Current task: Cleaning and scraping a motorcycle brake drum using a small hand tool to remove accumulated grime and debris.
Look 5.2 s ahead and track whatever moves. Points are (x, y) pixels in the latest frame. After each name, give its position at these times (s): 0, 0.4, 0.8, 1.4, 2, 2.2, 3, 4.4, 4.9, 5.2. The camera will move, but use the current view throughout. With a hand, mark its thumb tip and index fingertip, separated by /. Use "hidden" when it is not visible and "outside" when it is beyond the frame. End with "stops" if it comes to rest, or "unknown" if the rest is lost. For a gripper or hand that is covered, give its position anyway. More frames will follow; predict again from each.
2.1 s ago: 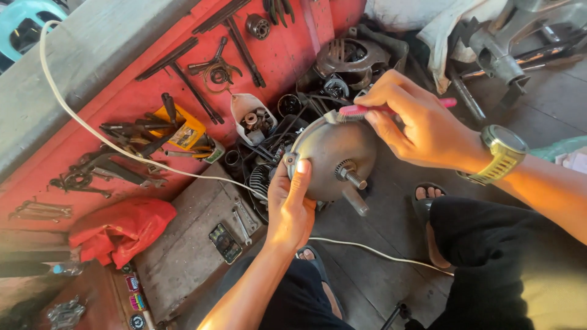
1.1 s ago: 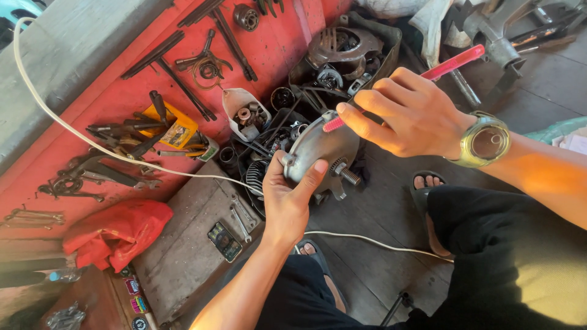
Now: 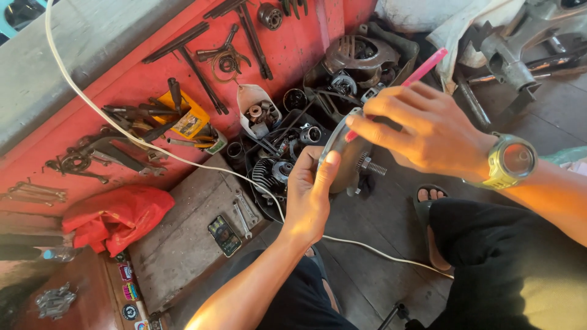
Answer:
round silver metal brake drum housing: (347, 156) (349, 153) (353, 153) (355, 150) stops
pink toothbrush: (396, 94) (386, 95) (393, 94) (395, 94) (389, 94) (395, 85) (395, 87) (403, 85) (403, 84) (398, 89)
left hand: (333, 155)/(333, 168) (328, 152)/(334, 171) (334, 154)/(338, 169) (339, 153)/(343, 164) (336, 153)/(345, 157) (336, 153)/(347, 156) (337, 158)/(347, 154) (341, 160)/(352, 151) stops
right hand: (376, 123)/(353, 121) (360, 132)/(349, 125) (371, 128)/(355, 125) (373, 132)/(357, 125) (368, 135)/(353, 129) (374, 125)/(353, 118) (374, 129)/(353, 121) (381, 121)/(361, 116) (379, 124)/(358, 117) (378, 126)/(357, 120)

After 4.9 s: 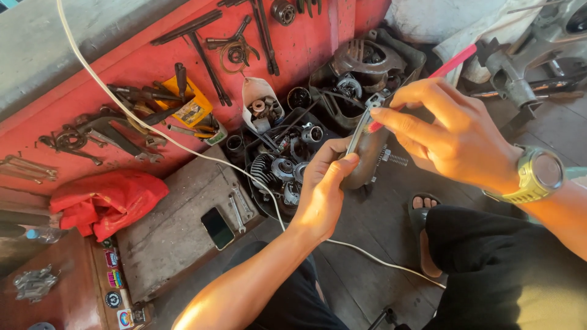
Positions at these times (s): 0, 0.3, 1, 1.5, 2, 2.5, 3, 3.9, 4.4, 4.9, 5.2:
round silver metal brake drum housing: (368, 147) (368, 147) (361, 149) (357, 143) (361, 149) (356, 155) stops
pink toothbrush: (423, 86) (417, 91) (403, 100) (408, 106) (410, 109) (404, 125) (402, 132) (403, 145) (408, 138) (406, 138) (405, 147)
left hand: (351, 159)/(361, 152) (352, 158)/(361, 152) (346, 160)/(354, 152) (334, 162)/(341, 154) (342, 151)/(336, 157) (340, 153)/(340, 133) (349, 154)/(341, 133) (351, 156)/(347, 133) (352, 161)/(346, 136) (350, 160)/(343, 137) (348, 160)/(341, 137)
right hand: (394, 125)/(374, 115) (392, 127)/(373, 119) (386, 135)/(365, 126) (397, 124)/(377, 112) (393, 123)/(376, 110) (382, 129)/(365, 119) (378, 133)/(365, 121) (379, 144)/(369, 128) (385, 137)/(372, 123) (387, 141)/(372, 127) (385, 147)/(372, 130)

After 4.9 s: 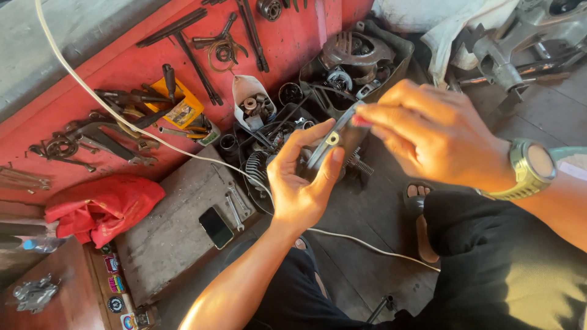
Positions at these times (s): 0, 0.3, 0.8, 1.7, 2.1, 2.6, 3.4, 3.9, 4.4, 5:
round silver metal brake drum housing: (340, 144) (341, 144) (344, 146) (347, 152) (327, 143) (315, 134) (317, 133) (313, 132) (312, 129) (303, 121)
pink toothbrush: (393, 126) (392, 134) (405, 120) (415, 127) (413, 147) (414, 144) (412, 141) (410, 132) (411, 127) (398, 140)
left hand: (339, 150)/(332, 128) (337, 150)/(330, 128) (324, 148)/(320, 125) (300, 133)/(322, 119) (275, 126)/(296, 111) (257, 123)/(282, 105) (255, 122)/(281, 105) (255, 120)/(279, 104) (250, 117)/(274, 102) (242, 103)/(268, 107)
right hand: (375, 129)/(359, 116) (374, 135)/(359, 119) (386, 115)/(374, 103) (393, 122)/(386, 112) (392, 138)/(396, 128) (390, 141)/(388, 136) (389, 139)/(385, 133) (385, 130)/(383, 126) (391, 124)/(378, 121) (368, 148)/(369, 137)

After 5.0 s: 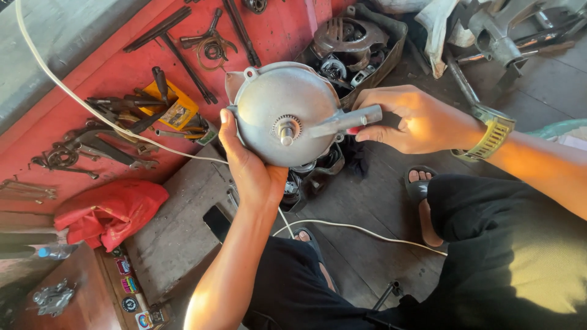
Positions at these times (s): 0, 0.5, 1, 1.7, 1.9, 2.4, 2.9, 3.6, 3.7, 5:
round silver metal brake drum housing: (287, 115) (296, 111) (280, 109) (275, 104) (275, 103) (275, 102) (277, 102) (279, 103) stops
pink toothbrush: (385, 126) (389, 112) (398, 113) (378, 127) (370, 137) (371, 121) (365, 137) (365, 135) (370, 121) (362, 141)
left hand: (223, 101)/(252, 103) (243, 104)/(263, 90) (247, 113)/(241, 87) (237, 113)/(234, 83) (239, 111)/(226, 79) (238, 111)/(240, 83) (239, 110)/(243, 82) (241, 109)/(254, 89) stops
right hand: (356, 137)/(356, 126) (362, 128)/(366, 117) (372, 126)/(366, 115) (350, 133)/(351, 121) (341, 142)/(338, 129) (341, 128)/(341, 113) (337, 141)/(341, 130) (335, 139)/(342, 130) (340, 129)/(346, 120) (330, 147)/(333, 140)

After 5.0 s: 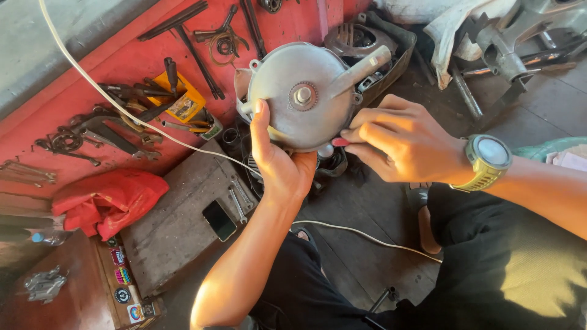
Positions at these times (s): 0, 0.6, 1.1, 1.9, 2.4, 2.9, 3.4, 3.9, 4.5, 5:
pink toothbrush: (378, 140) (390, 121) (382, 136) (383, 138) (388, 130) (384, 133) (380, 139) (380, 135) (390, 121) (383, 126)
left hand: (259, 104)/(274, 84) (256, 104)/(272, 84) (260, 105)/(275, 87) (261, 104)/(284, 88) (259, 107)/(279, 90) (258, 110)/(279, 93) (262, 109)/(287, 92) (264, 109)/(292, 92) (263, 109)/(294, 91) (266, 109)/(297, 92)
right hand: (345, 144)/(349, 137) (356, 125)/(364, 121) (347, 141)/(361, 135) (345, 144)/(365, 141) (348, 137)/(369, 135) (344, 142)/(366, 139) (340, 150)/(361, 147) (340, 145)/(349, 140) (347, 137)/(350, 133) (343, 141)/(345, 139)

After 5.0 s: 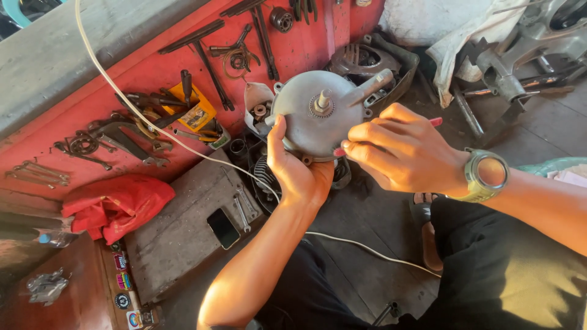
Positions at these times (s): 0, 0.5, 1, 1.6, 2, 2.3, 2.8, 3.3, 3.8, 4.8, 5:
round silver metal brake drum housing: (317, 115) (315, 111) (313, 111) (318, 109) (315, 109) (315, 109) (315, 112) (317, 114) (323, 114) (331, 104) (343, 107)
pink toothbrush: (387, 137) (389, 132) (401, 125) (402, 129) (403, 129) (405, 126) (400, 132) (395, 142) (395, 148) (414, 140) (414, 144)
left hand: (278, 118)/(306, 104) (273, 118)/(302, 105) (271, 117)/(295, 101) (273, 117)/(301, 102) (270, 118)/(293, 101) (268, 119)/(298, 101) (265, 117)/(299, 101) (263, 118)/(301, 102) (271, 115)/(314, 105) (286, 110)/(314, 90) (297, 107)/(334, 95)
right hand: (349, 149)/(351, 148) (347, 148)/(358, 151) (356, 140)/(367, 144) (362, 144)/(367, 152) (362, 142)/(372, 150) (358, 141)/(368, 147) (354, 146)/(367, 153) (352, 150)/(367, 160) (353, 151)/(367, 163) (371, 143)/(378, 149) (370, 146)/(384, 156)

